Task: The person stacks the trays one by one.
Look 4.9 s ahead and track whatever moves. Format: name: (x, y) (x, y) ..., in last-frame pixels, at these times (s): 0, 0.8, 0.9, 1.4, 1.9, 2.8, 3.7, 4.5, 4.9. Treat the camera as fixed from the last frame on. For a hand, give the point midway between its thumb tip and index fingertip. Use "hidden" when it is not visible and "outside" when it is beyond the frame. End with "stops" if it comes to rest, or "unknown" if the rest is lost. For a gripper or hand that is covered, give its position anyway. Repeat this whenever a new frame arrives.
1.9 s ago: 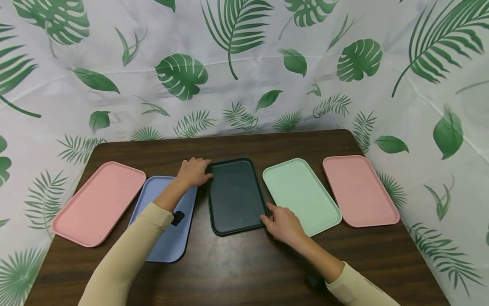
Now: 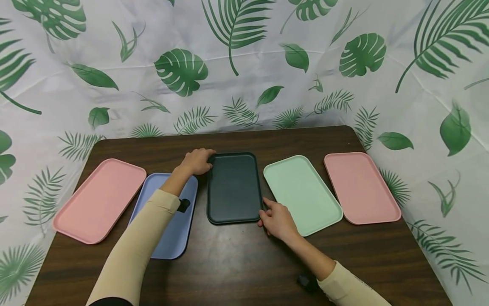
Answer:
left hand: (216, 158) (214, 160) (213, 160) (208, 160) (238, 160) (274, 173) (271, 174) (271, 173) (272, 168)
right hand: (263, 204) (262, 204) (263, 204) (272, 207) (322, 201) (344, 209) (343, 210) (346, 210) (348, 208)

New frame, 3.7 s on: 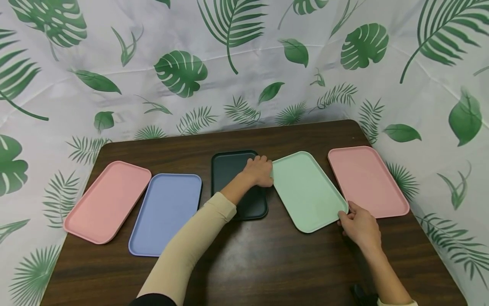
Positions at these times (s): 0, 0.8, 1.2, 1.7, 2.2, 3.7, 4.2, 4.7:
mint green tray: (307, 191) (308, 191) (309, 188) (300, 183) (280, 181) (239, 178) stops
left hand: (274, 172) (274, 170) (274, 165) (265, 157) (244, 149) (218, 144) (218, 146) (218, 148)
right hand: (348, 206) (351, 206) (352, 203) (341, 199) (320, 200) (267, 208) stops

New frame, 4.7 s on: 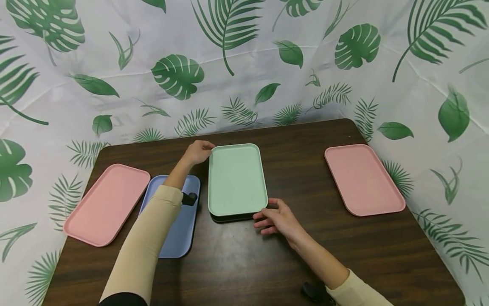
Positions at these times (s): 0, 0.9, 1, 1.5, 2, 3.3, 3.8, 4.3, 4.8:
left hand: (216, 149) (216, 152) (216, 152) (215, 152) (214, 152) (164, 175) stops
right hand: (266, 204) (267, 206) (267, 206) (266, 207) (265, 207) (242, 225) (206, 246) (193, 244) (191, 244)

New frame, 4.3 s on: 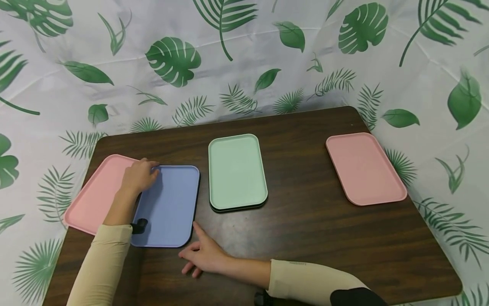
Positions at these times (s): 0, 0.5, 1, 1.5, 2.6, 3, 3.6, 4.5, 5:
blue tray: (166, 206) (166, 204) (171, 205) (173, 201) (226, 168) (235, 167) (238, 167) stops
left hand: (161, 167) (162, 166) (156, 169) (153, 166) (199, 136) (209, 135) (214, 138) stops
right hand: (192, 235) (189, 235) (198, 235) (203, 226) (259, 194) (265, 193) stops

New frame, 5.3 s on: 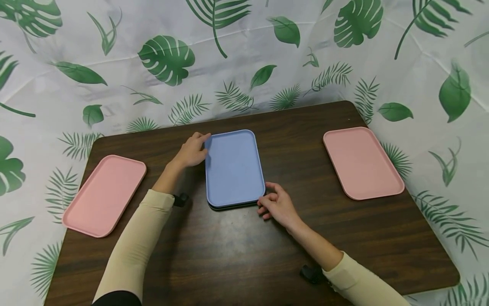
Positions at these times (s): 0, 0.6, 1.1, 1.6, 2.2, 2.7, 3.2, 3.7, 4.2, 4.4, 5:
pink tray: (363, 163) (363, 163) (363, 163) (363, 163) (363, 163) (361, 163) (360, 163) (356, 163) (340, 156) (325, 154) (273, 155)
left hand: (211, 141) (206, 144) (222, 139) (286, 152) (339, 187) (343, 192) (344, 186) (334, 182) (314, 179) (300, 178) (250, 182)
right hand: (263, 191) (269, 193) (308, 190) (391, 189) (402, 187) (399, 187) (396, 187) (390, 187) (374, 185) (360, 185) (308, 186)

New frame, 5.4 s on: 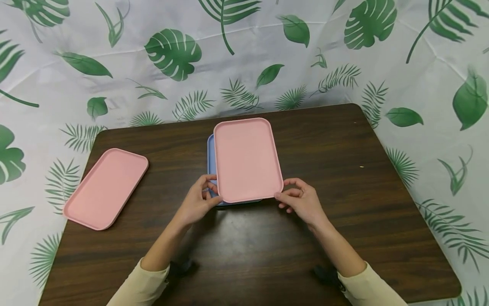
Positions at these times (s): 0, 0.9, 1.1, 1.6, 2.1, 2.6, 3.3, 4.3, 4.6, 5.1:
pink tray: (248, 160) (236, 165) stops
left hand: (223, 188) (210, 190) (211, 190) (212, 191) (212, 190) (211, 190) (211, 191) (78, 191) (69, 193) (74, 197)
right hand: (281, 189) (266, 192) (266, 192) (266, 192) (266, 192) (265, 192) (265, 191) (211, 226) (170, 234) (132, 221)

